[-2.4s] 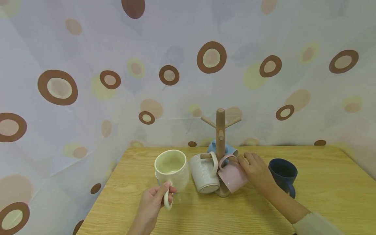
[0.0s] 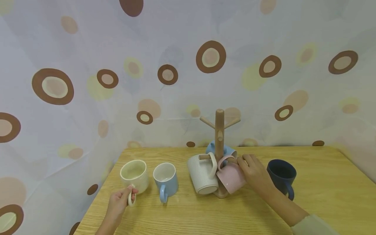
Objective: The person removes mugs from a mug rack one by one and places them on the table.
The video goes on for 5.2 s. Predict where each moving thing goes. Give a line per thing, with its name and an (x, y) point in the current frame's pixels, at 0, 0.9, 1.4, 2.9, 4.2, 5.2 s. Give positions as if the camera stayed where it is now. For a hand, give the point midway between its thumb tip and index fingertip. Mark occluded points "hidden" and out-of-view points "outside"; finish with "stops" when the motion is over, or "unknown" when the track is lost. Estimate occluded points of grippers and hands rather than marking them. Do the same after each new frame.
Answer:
left hand: (143, 186) (144, 188) (144, 189) (139, 195) (172, 170) (195, 162)

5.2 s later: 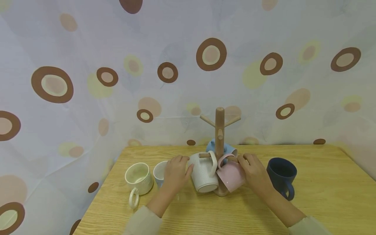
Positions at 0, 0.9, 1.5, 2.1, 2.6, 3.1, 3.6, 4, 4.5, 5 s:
pink mug: (231, 175) (231, 175) (231, 175) (231, 175) (231, 175) (234, 173) (234, 173) (235, 173) (237, 175) (241, 177)
left hand: (195, 161) (206, 155) stops
right hand: (243, 159) (242, 159) (243, 161) (251, 168) (252, 174) (240, 171) (238, 168) (239, 169) (241, 170) (244, 172)

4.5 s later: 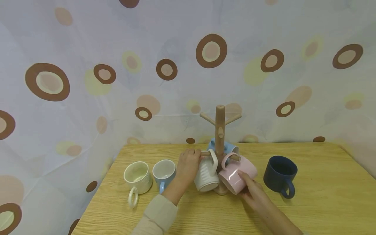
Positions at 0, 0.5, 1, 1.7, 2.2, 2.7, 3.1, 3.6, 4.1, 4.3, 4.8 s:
pink mug: (238, 174) (242, 176) (248, 178) (249, 186) (248, 191) (245, 192) (242, 192) (240, 195) (238, 196) stops
left hand: (205, 154) (205, 154) (205, 154) (205, 154) (203, 160) (214, 167) (229, 179) (231, 180) (230, 180) (229, 184) (232, 195)
right hand: (241, 169) (244, 170) (250, 172) (252, 181) (251, 184) (248, 185) (246, 184) (243, 187) stops

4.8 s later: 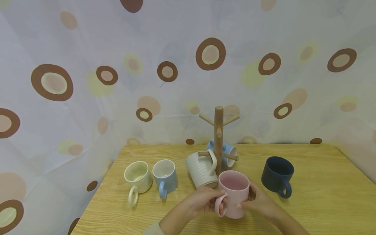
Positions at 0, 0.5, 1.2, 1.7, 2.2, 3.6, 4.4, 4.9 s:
pink mug: (233, 194) (232, 194) (224, 196) (211, 198) (193, 201) (175, 206) stops
left hand: (231, 193) (230, 200) (222, 201) (210, 208) (194, 213) (177, 219) stops
right hand: (239, 187) (237, 187) (235, 184) (247, 165) (241, 160) (237, 158) stops

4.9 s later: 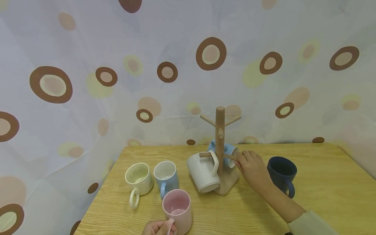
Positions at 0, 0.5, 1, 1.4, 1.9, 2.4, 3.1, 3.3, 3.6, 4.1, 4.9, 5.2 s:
left hand: (179, 222) (180, 223) (179, 227) (180, 229) (181, 230) (177, 230) (179, 215) (184, 211) (193, 202) (205, 180) (208, 148) (208, 148)

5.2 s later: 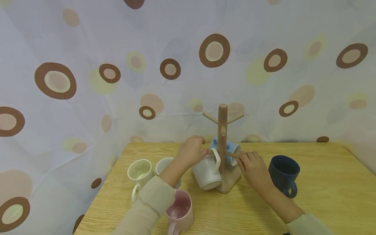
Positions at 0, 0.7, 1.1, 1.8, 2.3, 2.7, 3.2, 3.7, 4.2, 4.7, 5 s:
white ribbed mug: (207, 170) (207, 170) (207, 170) (208, 171) (212, 174) (217, 176) (222, 177) (223, 178) (227, 178) (219, 171) (217, 173)
left hand: (210, 146) (210, 153) (210, 153) (210, 153) (213, 154) (216, 156) (220, 157) (221, 156) (229, 150) (217, 159) (214, 166)
right hand: (240, 157) (241, 157) (241, 159) (241, 156) (245, 155) (247, 154) stops

